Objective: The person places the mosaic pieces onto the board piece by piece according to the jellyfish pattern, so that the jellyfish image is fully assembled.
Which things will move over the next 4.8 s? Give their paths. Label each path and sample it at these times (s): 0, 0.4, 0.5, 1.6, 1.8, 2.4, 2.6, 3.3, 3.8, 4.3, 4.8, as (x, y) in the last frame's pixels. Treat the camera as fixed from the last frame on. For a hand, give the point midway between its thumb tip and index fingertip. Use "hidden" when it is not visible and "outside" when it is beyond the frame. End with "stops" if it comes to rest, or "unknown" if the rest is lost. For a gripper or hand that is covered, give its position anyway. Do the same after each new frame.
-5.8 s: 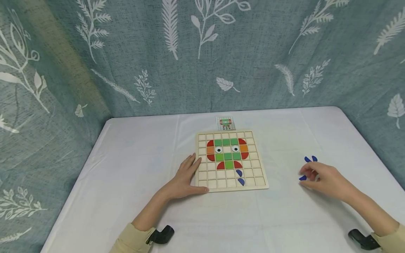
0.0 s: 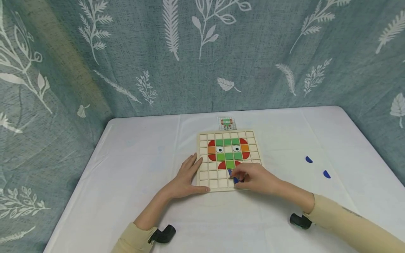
blue semicircle mosaic piece: (309, 160) (309, 160) (309, 160) (300, 161) (301, 159) (287, 159) (268, 161) (222, 174) stops
right hand: (224, 180) (221, 181) (222, 180) (290, 159) (287, 159) (273, 158) (255, 160) (210, 173) (210, 173) (210, 173) (232, 164)

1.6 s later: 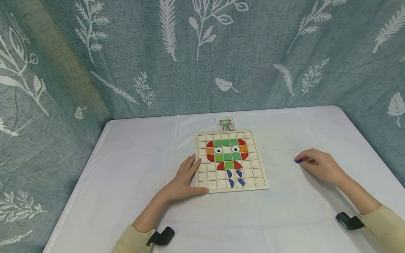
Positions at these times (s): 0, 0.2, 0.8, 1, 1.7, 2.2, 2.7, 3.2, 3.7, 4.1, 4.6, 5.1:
blue semicircle mosaic piece: (299, 161) (299, 159) (285, 159) (267, 161) (221, 175) stops
blue semicircle mosaic piece: (325, 174) (325, 174) (325, 174) (325, 174) (325, 174) (325, 174) (325, 174) (325, 174) (321, 173) (318, 172) (305, 171) (297, 168)
right hand: (288, 159) (285, 159) (271, 158) (254, 160) (209, 174) (209, 174) (209, 174) (230, 165) (301, 166) (305, 172) (292, 169) (283, 167)

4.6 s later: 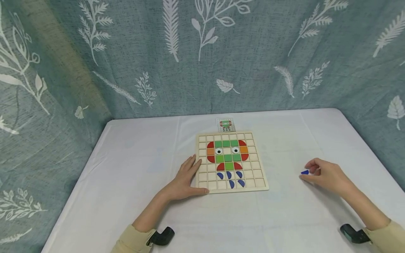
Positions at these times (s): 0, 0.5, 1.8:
blue semicircle mosaic piece: (305, 172) (297, 170) hidden
right hand: (292, 171) (283, 169) unknown

